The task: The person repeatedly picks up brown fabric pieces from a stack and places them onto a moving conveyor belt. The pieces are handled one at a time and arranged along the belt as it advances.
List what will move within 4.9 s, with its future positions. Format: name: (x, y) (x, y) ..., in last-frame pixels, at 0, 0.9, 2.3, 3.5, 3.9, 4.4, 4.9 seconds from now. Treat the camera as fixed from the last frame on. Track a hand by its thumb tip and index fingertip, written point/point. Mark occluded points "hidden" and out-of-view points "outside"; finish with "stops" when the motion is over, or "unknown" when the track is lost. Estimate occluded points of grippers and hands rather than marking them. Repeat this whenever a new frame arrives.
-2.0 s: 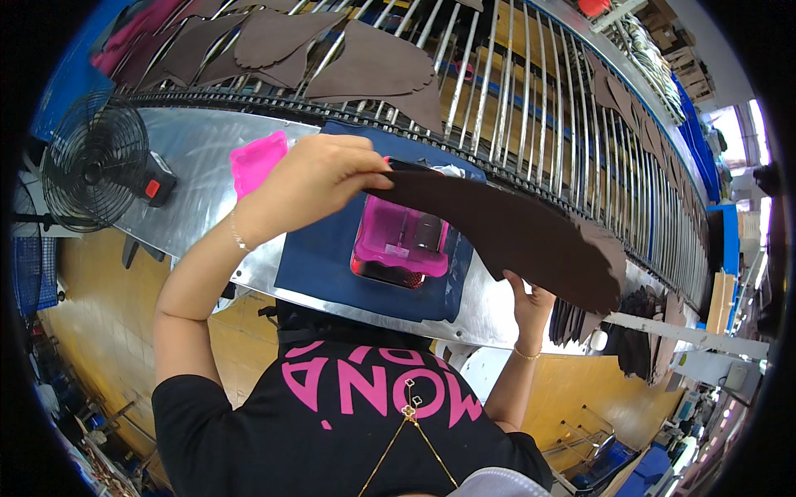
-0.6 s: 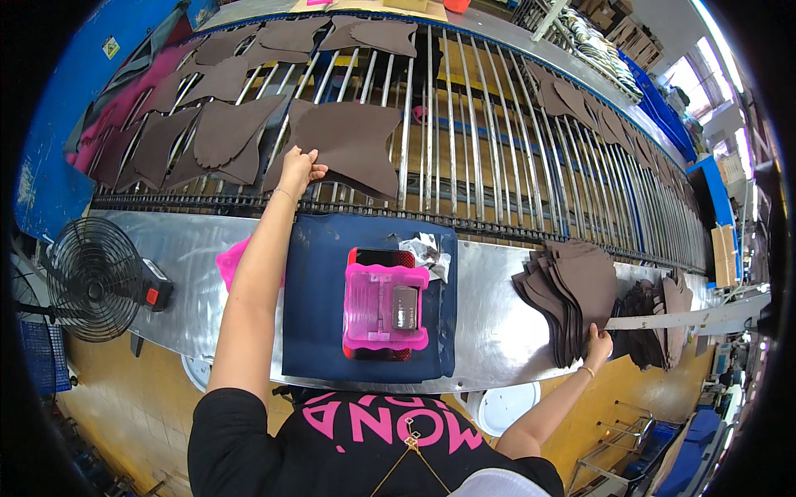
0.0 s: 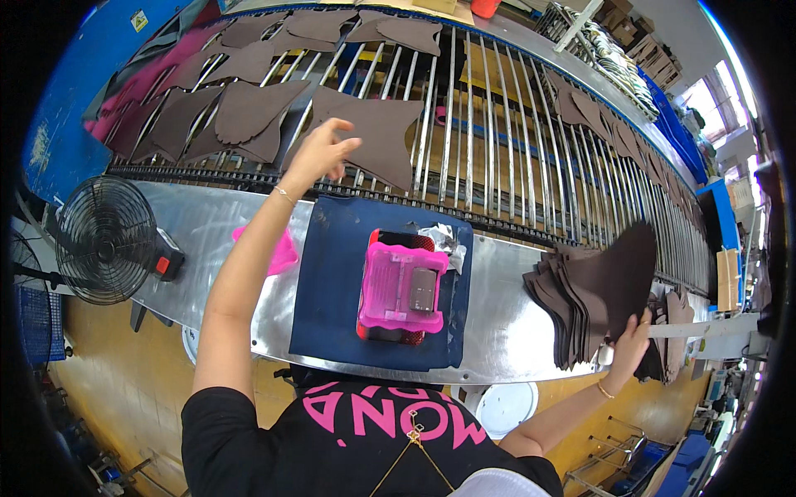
brown scalloped fabric piece: (618, 280) (431, 167) (419, 88) (333, 109) stops
brown scalloped fabric piece: hidden (594, 292) (594, 292) (601, 291) (630, 216) (404, 146) (474, 250)
left hand: (359, 143)/(348, 126) (238, 221)/(241, 214) (383, 126)/(379, 118) (314, 162)/(291, 146) (429, 202)/(425, 158) (232, 198)/(234, 188) (327, 253)/(326, 252)
right hand: (635, 315)/(645, 306) (443, 278)/(450, 265) (651, 278)/(653, 271) (605, 326)/(621, 329) (652, 295)/(659, 279) (439, 269)/(447, 259) (492, 300)/(495, 292)

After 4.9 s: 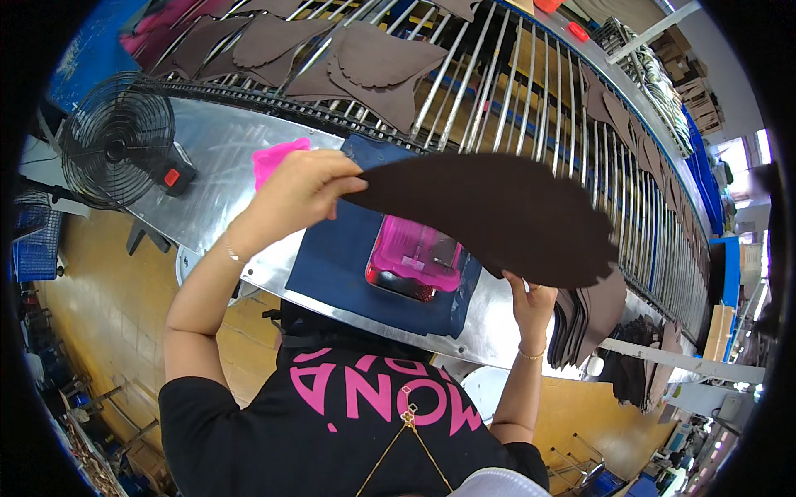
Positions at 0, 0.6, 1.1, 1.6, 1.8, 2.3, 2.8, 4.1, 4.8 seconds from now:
brown scalloped fabric piece: (510, 211) (625, 201) outside outside outside stops
brown scalloped fabric piece: (606, 302) (606, 302) (606, 302) (606, 302) (606, 302) (606, 302) (597, 293) (477, 94) (505, 222)
left hand: (356, 183)/(355, 184) (472, 214)/(481, 189) (266, 102)/(265, 91) (277, 119)/(277, 106) (276, 116)/(277, 108) (271, 105)/(273, 96) (266, 112)/(268, 100) (280, 86)/(287, 82) (352, 183)/(355, 180)
right hand: (507, 273)/(512, 266) (628, 302)/(623, 312) (457, 23)/(454, 23) (412, 20)/(417, 19) (408, 23)/(417, 19) (590, 214)/(600, 210) (588, 327)/(591, 349) (486, 216)/(496, 200) (510, 273)/(513, 266)

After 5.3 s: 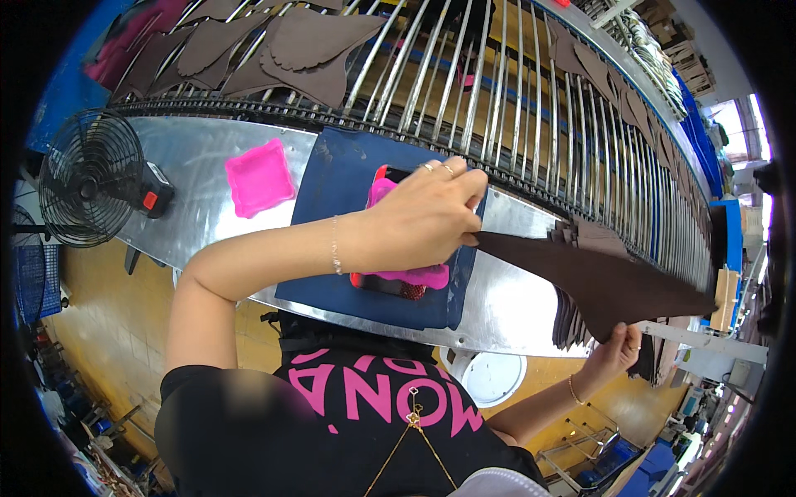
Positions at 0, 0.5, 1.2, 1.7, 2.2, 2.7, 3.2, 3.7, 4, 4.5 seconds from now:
brown scalloped fabric piece: (603, 280) (462, 79) (446, 98) stops
brown scalloped fabric piece: (602, 240) (602, 240) (606, 273) (646, 245) (457, 87) (453, 159) (569, 286) (629, 114) (487, 10) (395, 55)
left hand: (465, 237)/(463, 226) (389, 96)/(381, 91) (340, 106)/(337, 97) (370, 120)/(372, 97) (236, 91)/(242, 82) (277, 160)/(278, 154) (447, 233)/(447, 226) (505, 58)/(502, 45) outside (271, 72)/(245, 31)
right hand: (615, 322)/(619, 316) (516, 132)/(522, 134) (592, 312)/(598, 326) (641, 290)/(638, 292) (474, 216)/(487, 196) (480, 254)/(485, 244) (563, 313)/(565, 310) (642, 191)/(642, 193) (549, 71)/(553, 78) (436, 92)/(441, 87)

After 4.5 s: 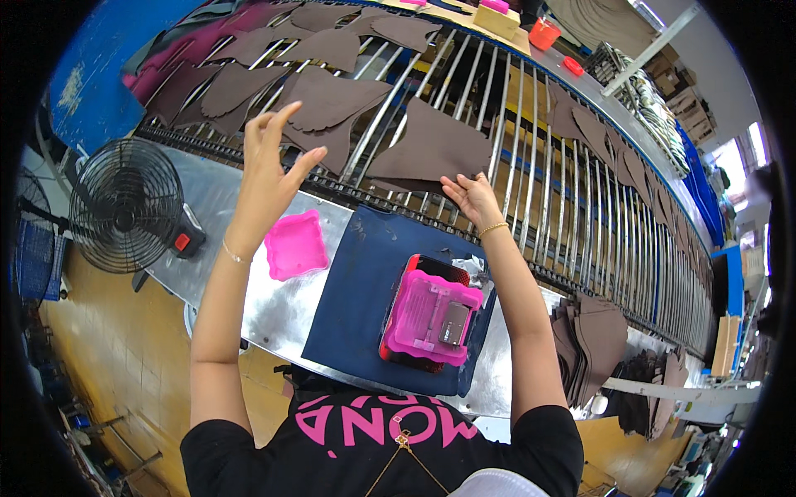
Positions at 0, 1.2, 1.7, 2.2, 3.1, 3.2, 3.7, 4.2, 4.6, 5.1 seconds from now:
brown scalloped fabric piece: (433, 147) (360, 154) stops
brown scalloped fabric piece: (603, 335) (625, 336) (570, 264) (476, 275) (650, 293) (646, 276) (461, 153) (442, 179) stops
brown scalloped fabric piece: hidden hidden (601, 342) (601, 342) (601, 342) (601, 342) (601, 342) (632, 337) (618, 226) (474, 192)
left hand: (322, 152)/(301, 104) (395, 209)/(391, 152) (339, 192)/(344, 181) (289, 233)/(289, 228) (608, 270)/(584, 258) (586, 212)/(563, 209) (415, 156)/(412, 152) (417, 163)/(404, 167) (489, 220)/(486, 195) (289, 218)/(291, 203)
right hand: (461, 174)/(465, 168) (628, 365)/(631, 364) (521, 296)/(526, 288) (475, 320)/(479, 316) (649, 366)/(654, 360) (655, 361)/(658, 352) (586, 385)/(588, 394) (631, 391)/(638, 390) (633, 347)/(646, 339) (472, 309)/(480, 303)

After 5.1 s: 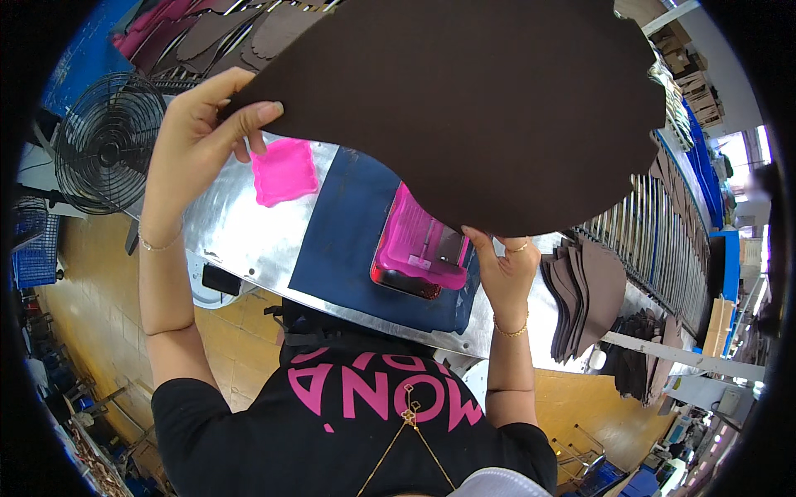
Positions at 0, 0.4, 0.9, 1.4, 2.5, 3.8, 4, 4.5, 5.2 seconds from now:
brown scalloped fabric piece: (473, 106) (523, 237) (631, 275) (582, 190) (405, 56) (378, 51) stops
brown scalloped fabric piece: (603, 283) (603, 283) (603, 283) (603, 283) (602, 287) (495, 178) (532, 251) (636, 252) outside
left hand: (272, 111)/(277, 99) (371, 187)/(374, 182) (519, 254)/(537, 230) (540, 145)/(531, 145) (378, 72)/(356, 62) (318, 167)/(316, 173) (395, 200)/(395, 194) (501, 223)/(489, 212) (256, 103)/(257, 97)
right hand: (471, 231)/(481, 223) (511, 277)/(517, 270) (642, 350)/(647, 342) (687, 273)/(698, 261) (600, 328)/(607, 338) (502, 257)/(506, 252) (516, 289)/(524, 279) (631, 321)/(632, 321) outside

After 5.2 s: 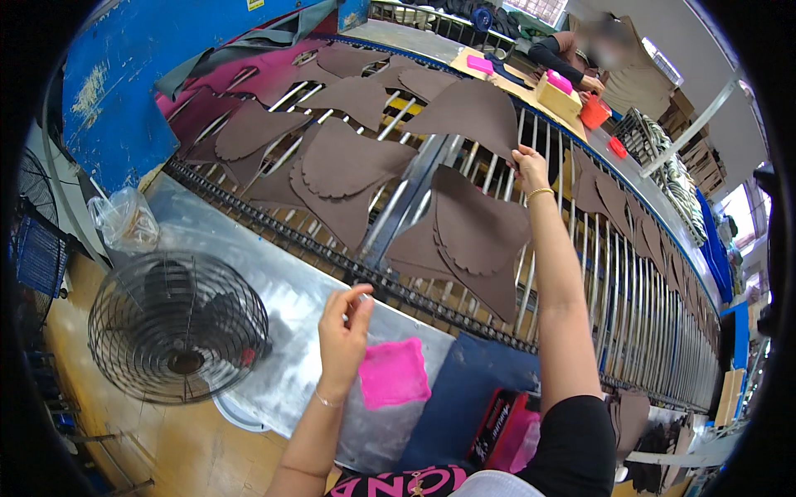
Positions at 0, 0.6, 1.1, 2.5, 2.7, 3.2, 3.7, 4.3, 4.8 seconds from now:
brown scalloped fabric piece: (473, 114) (448, 134) stops
brown scalloped fabric piece: (634, 416) (634, 416) (634, 416) (544, 291) (547, 299) (582, 407) (660, 394) (535, 160) (506, 166)
left hand: (370, 300)/(370, 291) (373, 303)/(375, 294) (361, 297)/(361, 277) (446, 408)/(446, 385) (429, 420)/(429, 403) (519, 431)/(524, 424) (583, 428)/(580, 419) (404, 320)/(393, 296) (391, 323)/(380, 302)
right hand: (513, 151)/(516, 146) (508, 167)/(510, 157) (621, 426)/(626, 427) (568, 431)/(575, 426) (554, 435)/(560, 430) (578, 447)/(584, 441) (655, 453)/(651, 462) (577, 215)/(574, 210) (543, 204)/(541, 196)

